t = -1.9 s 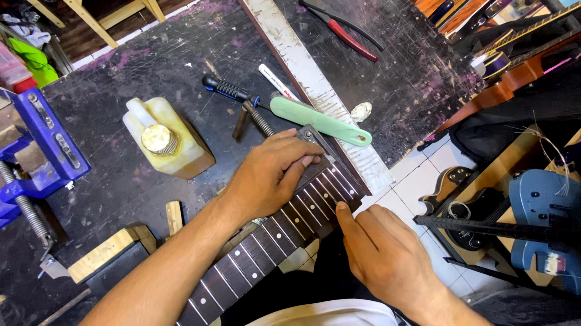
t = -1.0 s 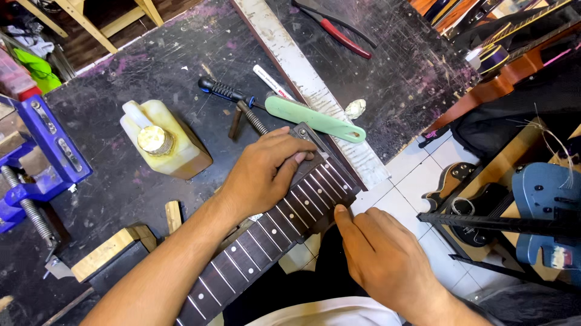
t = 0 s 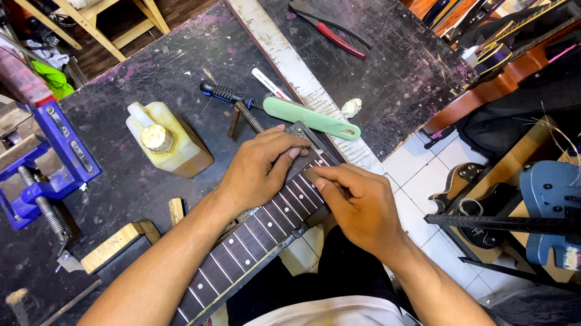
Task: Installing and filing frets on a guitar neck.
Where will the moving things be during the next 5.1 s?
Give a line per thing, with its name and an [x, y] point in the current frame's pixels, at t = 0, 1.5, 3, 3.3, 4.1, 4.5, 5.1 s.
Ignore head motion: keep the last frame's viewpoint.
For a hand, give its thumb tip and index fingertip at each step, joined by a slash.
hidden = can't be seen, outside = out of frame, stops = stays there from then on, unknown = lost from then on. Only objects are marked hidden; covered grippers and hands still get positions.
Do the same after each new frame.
small dark grey sandpaper strip: [312, 176] [326, 194] [309, 174] stops
left hand: [298, 149]/[312, 146] [298, 149]/[311, 147] [303, 168]/[304, 169] [301, 165]/[305, 166] stops
right hand: [322, 176]/[309, 169] [339, 206]/[326, 192] [319, 184]/[317, 176] [322, 181]/[319, 176] [322, 181]/[315, 179] [321, 182]/[316, 174] [324, 183]/[320, 179]

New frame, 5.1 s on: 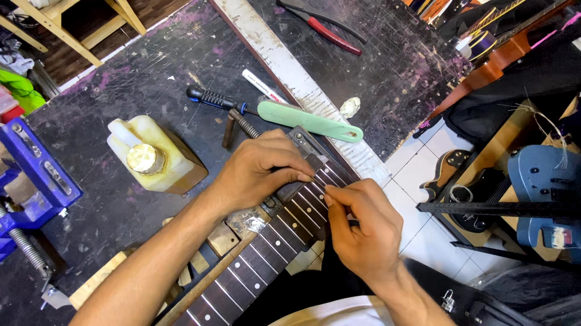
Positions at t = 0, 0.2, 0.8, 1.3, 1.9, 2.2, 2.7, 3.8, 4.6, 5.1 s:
small dark grey sandpaper strip: [320, 185] [319, 185] [313, 192] [323, 188] [322, 188] [322, 189] [323, 187] [328, 191] [333, 195] [333, 196]
left hand: [310, 174]/[313, 178] [310, 175]/[312, 177] [305, 182]/[306, 185] [313, 179]/[315, 180] [312, 175]/[316, 183] [313, 177]/[316, 183] [315, 179]/[317, 181] [319, 183]/[322, 183] [325, 189]/[325, 193] [325, 189]/[327, 188]
right hand: [333, 194]/[329, 191] [332, 195]/[328, 192] [328, 199]/[321, 194] [336, 198]/[333, 192] [336, 198]/[331, 193] [336, 198]/[330, 194] [335, 198]/[328, 191] [338, 202]/[333, 196] [344, 207]/[341, 201] [344, 206]/[338, 199]

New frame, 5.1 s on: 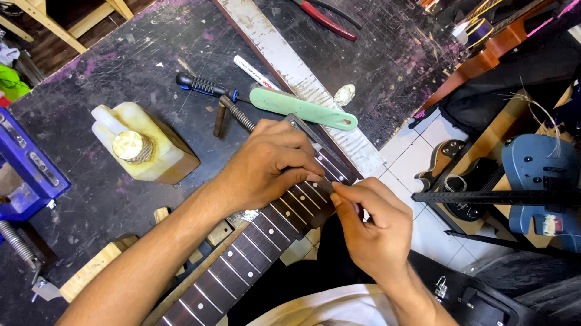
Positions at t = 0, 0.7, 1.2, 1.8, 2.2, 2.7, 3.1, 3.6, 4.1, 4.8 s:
left hand: [319, 178]/[321, 177] [323, 182]/[324, 184] [322, 181]/[325, 185] [324, 184]/[325, 189] [322, 181]/[325, 188] [324, 184]/[327, 181] [322, 179]/[324, 182] [316, 178]/[320, 184] [318, 182]/[320, 183] [350, 299]/[342, 300]
right hand: [339, 194]/[332, 187] [343, 200]/[340, 195] [342, 202]/[337, 196] [345, 203]/[343, 198] [344, 203]/[342, 196] [343, 199]/[341, 192] [346, 199]/[342, 193] [338, 199]/[333, 195] [339, 201]/[334, 193] [330, 205]/[326, 193]

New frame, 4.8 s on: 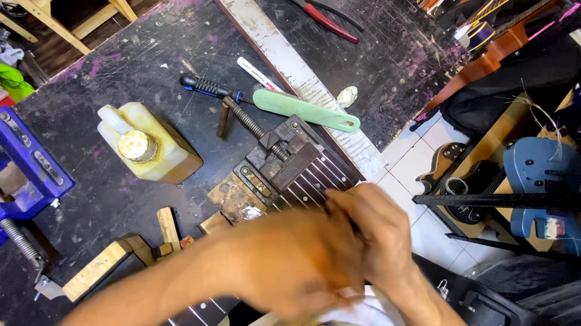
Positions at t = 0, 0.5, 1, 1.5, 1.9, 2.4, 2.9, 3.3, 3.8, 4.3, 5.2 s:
small dark grey sandpaper strip: [325, 194] [325, 188] [324, 187] [317, 189] [316, 182] [308, 183] [312, 179] [315, 184] [325, 188] [329, 193] [331, 200]
left hand: [352, 299]/[344, 300] [347, 255]/[325, 257] [312, 180]/[316, 213] [296, 155]/[309, 189] [294, 152]/[307, 186] [289, 151]/[309, 180] [292, 152]/[310, 181] [292, 153]/[310, 181] [294, 150]/[306, 179] [299, 149]/[320, 156] [298, 146]/[322, 151]
right hand: [332, 205]/[328, 194] [333, 194]/[330, 188] [335, 191]/[328, 188] [328, 192]/[318, 188] [326, 184]/[318, 182] [319, 186]/[307, 183] [324, 181]/[314, 179] [325, 187]/[316, 186] [337, 190]/[330, 187] [338, 198]/[334, 192] [344, 205]/[335, 199]

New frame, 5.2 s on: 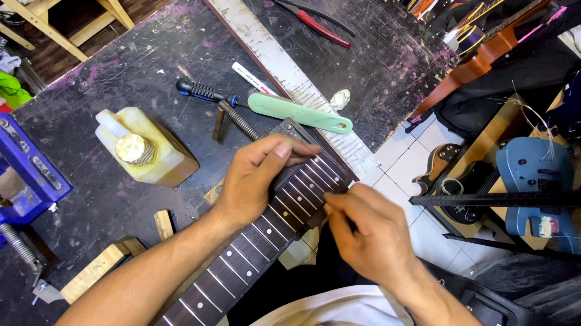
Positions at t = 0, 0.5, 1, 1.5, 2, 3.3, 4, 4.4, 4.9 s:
small dark grey sandpaper strip: [323, 199] [320, 195] [316, 186] [305, 186] [303, 183] [314, 186] [321, 191] [323, 194] [319, 201]
right hand: [336, 204]/[327, 198] [330, 199]/[323, 193] [325, 187]/[319, 188] [315, 188]/[306, 189] [315, 186]/[305, 185] [327, 190]/[317, 186] [330, 195]/[322, 195] [334, 197]/[327, 195] [329, 205]/[320, 200]

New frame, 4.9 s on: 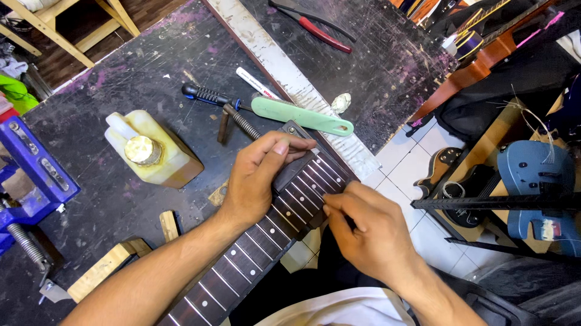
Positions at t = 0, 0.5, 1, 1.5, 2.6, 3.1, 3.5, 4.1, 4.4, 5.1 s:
small dark grey sandpaper strip: [322, 201] [318, 186] [309, 184] [307, 182] [330, 170] [313, 178] [313, 177] [309, 174] stops
left hand: [285, 144]/[309, 146] [284, 143]/[308, 144] [283, 142]/[307, 141] [281, 142]/[303, 139] [283, 142]/[302, 135] [285, 143]/[311, 138] [287, 143]/[311, 139] [301, 162]/[301, 162] [304, 166]/[305, 164] [304, 165]/[305, 165]
right hand: [332, 205]/[323, 201] [329, 188]/[317, 189] [316, 188]/[309, 186] [318, 186]/[308, 185] [341, 181]/[334, 163] [326, 186]/[316, 173] [328, 188]/[312, 176] [314, 184]/[315, 176] [320, 180]/[313, 178] [322, 181]/[314, 179]

